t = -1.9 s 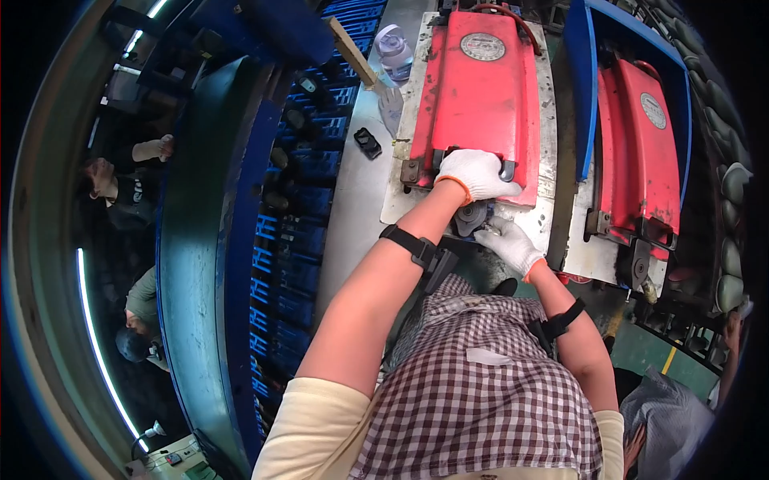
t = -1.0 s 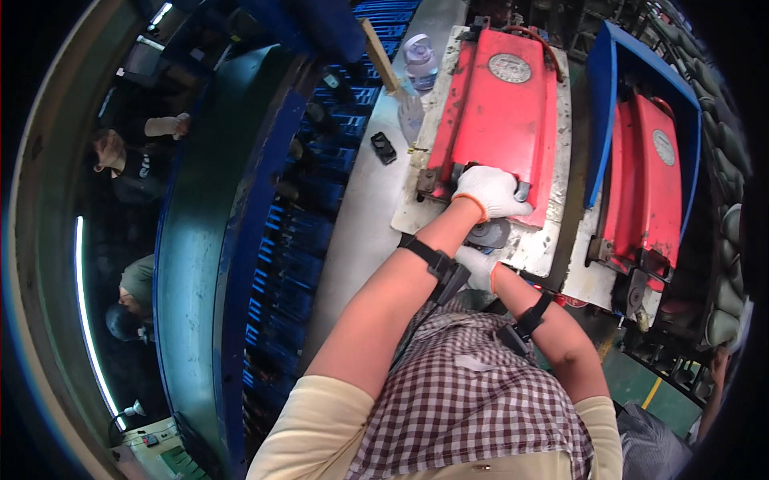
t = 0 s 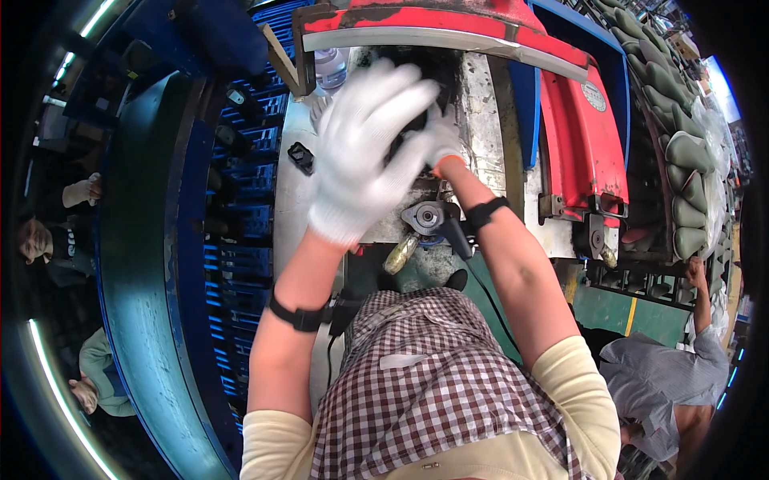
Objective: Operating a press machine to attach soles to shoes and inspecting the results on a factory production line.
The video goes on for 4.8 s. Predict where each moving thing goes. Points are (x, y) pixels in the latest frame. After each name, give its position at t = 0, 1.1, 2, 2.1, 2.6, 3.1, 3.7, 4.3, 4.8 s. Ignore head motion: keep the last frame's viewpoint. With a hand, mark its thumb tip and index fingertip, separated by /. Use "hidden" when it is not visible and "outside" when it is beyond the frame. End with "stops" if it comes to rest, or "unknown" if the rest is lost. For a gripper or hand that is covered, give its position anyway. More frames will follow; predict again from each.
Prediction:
red press lid with black handle: (439, 22) (439, 22) (439, 22) (439, 22) (439, 22) (439, 22) (439, 22) (429, 26) (402, 98)
black leather shoe on a last: (421, 102) (228, 260) (223, 250) (223, 250) (223, 250) (223, 250) hidden hidden hidden
black leather shoe on a last: hidden hidden (226, 340) (226, 340) (230, 337) (251, 323) (383, 124) (397, 106) (388, 152)
left hand: (417, 134)/(428, 88) (216, 255)/(221, 257) (326, 291)/(304, 266) (323, 291)/(301, 269) (210, 341)/(219, 332) (241, 334)/(247, 325) (281, 166)/(242, 134) outside (454, 74)/(431, 84)
right hand: (407, 136)/(435, 99) (416, 198)/(418, 192) (413, 194)/(418, 190) (412, 194)/(417, 189) (418, 194)/(425, 191) (413, 197)/(418, 191) (392, 134)/(410, 100) (382, 120)/(410, 93) (451, 156)/(451, 158)

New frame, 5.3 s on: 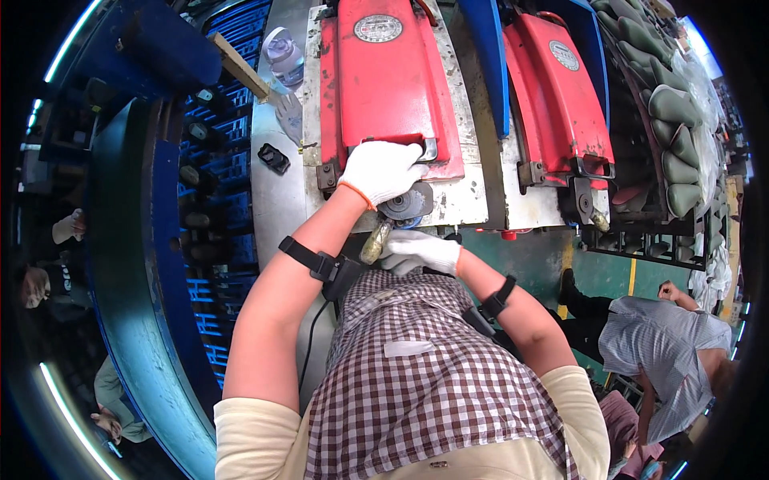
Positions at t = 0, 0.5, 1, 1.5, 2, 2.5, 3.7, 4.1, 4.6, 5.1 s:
red press lid with black handle: (384, 86) (363, 64) stops
metal locking lever with taped handle: (376, 242) (384, 251) (421, 234) stops
metal locking lever with taped handle: (598, 220) (598, 220) (598, 220) (578, 222) (568, 216) (563, 213) (568, 219) stops
left hand: (423, 168)/(407, 161) (415, 165)/(397, 160) (398, 166)/(373, 163) (388, 160)/(359, 161) (382, 165)/(351, 161) (380, 167)/(349, 163) unknown
right hand: (389, 242)/(377, 242) (387, 234)/(377, 247) (532, 197)/(531, 186) (587, 206)/(582, 206) (567, 199)/(568, 204) (563, 197)/(564, 201) (570, 188)/(569, 200) stops

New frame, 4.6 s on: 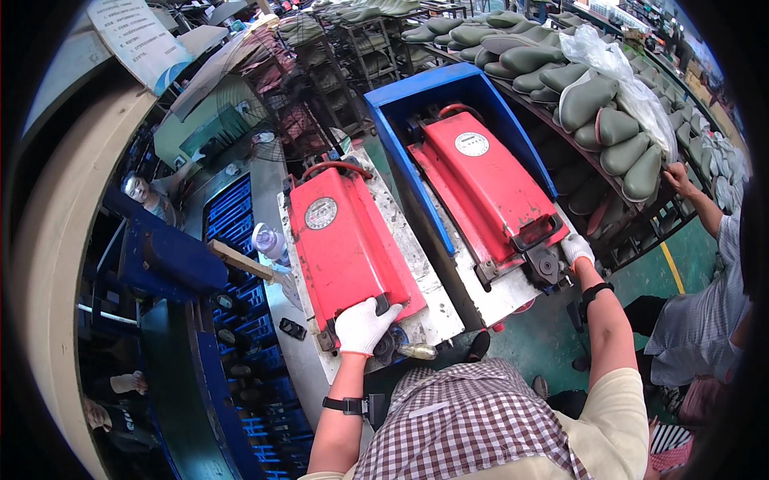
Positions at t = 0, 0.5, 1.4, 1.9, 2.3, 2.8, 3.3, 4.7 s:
red press lid with black handle: (484, 190) (484, 190) (484, 190) (484, 190) (523, 142) (510, 94) (483, 103) (483, 103)
metal locking lever with taped handle: (568, 260) (568, 260) (566, 271) (547, 302) stops
black leather shoe on a last: hidden hidden hidden hidden (514, 218) (491, 195) (439, 295) (385, 357)
left hand: (400, 309)/(374, 314) (399, 308)/(374, 315) (459, 284)/(458, 262) (531, 270)/(540, 242) (541, 164)/(538, 131) (496, 136)/(465, 82) (388, 266)/(384, 241) (314, 339)/(321, 327)
right hand: (563, 237)/(568, 242) (562, 237)/(568, 241) (562, 251)/(564, 257) (540, 296)/(547, 303) (515, 226)/(526, 207) (500, 202)/(507, 189) (495, 303)/(466, 295) (429, 339)/(411, 347)

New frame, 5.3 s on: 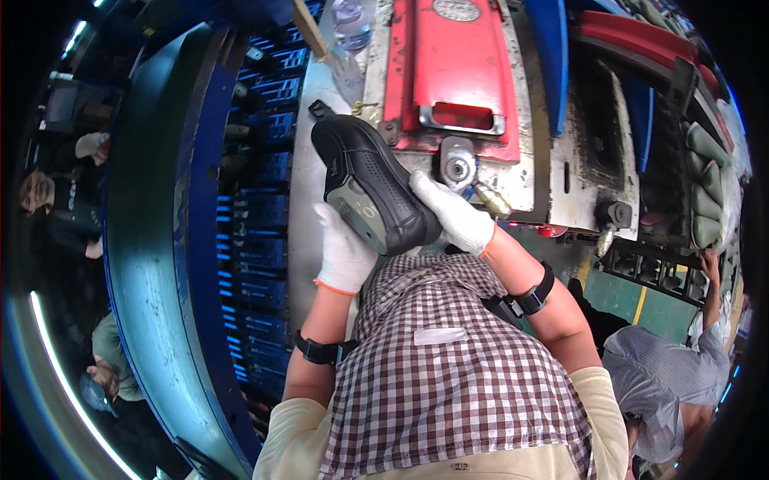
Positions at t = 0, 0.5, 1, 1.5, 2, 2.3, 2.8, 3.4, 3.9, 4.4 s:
black leather shoe on a last: (373, 186) (296, 243) (236, 219) (240, 213) (238, 217) (238, 217) hidden hidden hidden hidden
black leather shoe on a last: hidden hidden hidden (231, 305) (240, 311) (238, 312) (288, 268) (558, 136) (556, 105) (552, 98)
left hand: (312, 198)/(363, 174) (283, 236)/(285, 228) (227, 212)/(233, 215) (254, 219)/(237, 223) (223, 316)/(239, 309) (222, 310)/(235, 304) (277, 295)/(301, 270) (507, 149)/(489, 120) outside unknown
right hand: (412, 176)/(385, 184) (457, 170)/(452, 153) (484, 189)/(477, 170) (487, 188)/(481, 169) (489, 187)/(480, 169) (488, 187)/(481, 170) (463, 204)/(462, 189) (566, 165)/(566, 139) (544, 136)/(558, 106) (542, 132)/(553, 101)

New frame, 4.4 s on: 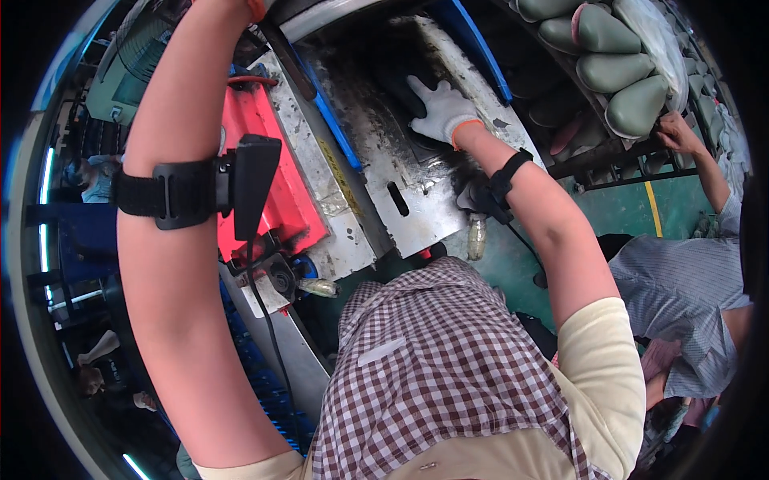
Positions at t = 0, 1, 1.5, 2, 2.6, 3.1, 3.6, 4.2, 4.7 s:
red press lid with black handle: hidden (444, 78) (420, 85) (407, 115) stops
metal locking lever with taped handle: (476, 238) (476, 238) (507, 234) (516, 199) hidden hidden hidden hidden hidden
left hand: outside (461, 120)/(478, 82) (448, 176)/(469, 158) (384, 204)/(396, 177) (302, 241)/(289, 238) (298, 240)/(289, 233) (302, 237)/(291, 231) (300, 239)/(290, 234) (297, 236)/(283, 237)
right hand: (417, 122)/(414, 78) (505, 218)/(495, 225) (515, 222)/(492, 232) (513, 164)/(517, 157) (510, 150)/(519, 144) (513, 145)/(523, 141) (513, 145)/(526, 141) (513, 149)/(522, 145) (508, 152)/(517, 148)

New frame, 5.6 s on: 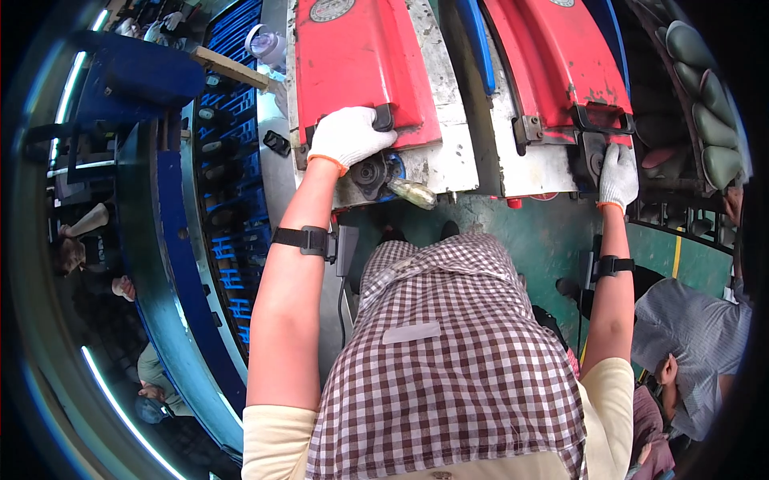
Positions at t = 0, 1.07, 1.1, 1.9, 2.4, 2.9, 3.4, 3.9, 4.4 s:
red press lid with black handle: (358, 62) (358, 62) (358, 62) (358, 62) outside outside outside hidden hidden
metal locking lever with taped handle: (413, 193) (413, 193) (413, 193) (356, 217) (348, 218) stops
black leather shoe on a last: hidden hidden hidden hidden (354, 74) (332, 82) (266, 224) (251, 251) (239, 241)
left hand: (395, 137)/(373, 132) (402, 139)/(373, 130) (403, 139)/(373, 130) (387, 137)/(377, 129) outside (248, 140)/(236, 117) (253, 234)/(263, 221) (245, 245)/(252, 245) (233, 240)/(241, 249)
right hand: (614, 143)/(619, 143) (547, 127)/(548, 116) (521, 128)/(520, 116) (359, 234)/(381, 238) (345, 86)/(366, 47) (345, 84)/(360, 58) (313, 208)/(300, 177) (360, 177)/(357, 164) (360, 178)/(354, 165)

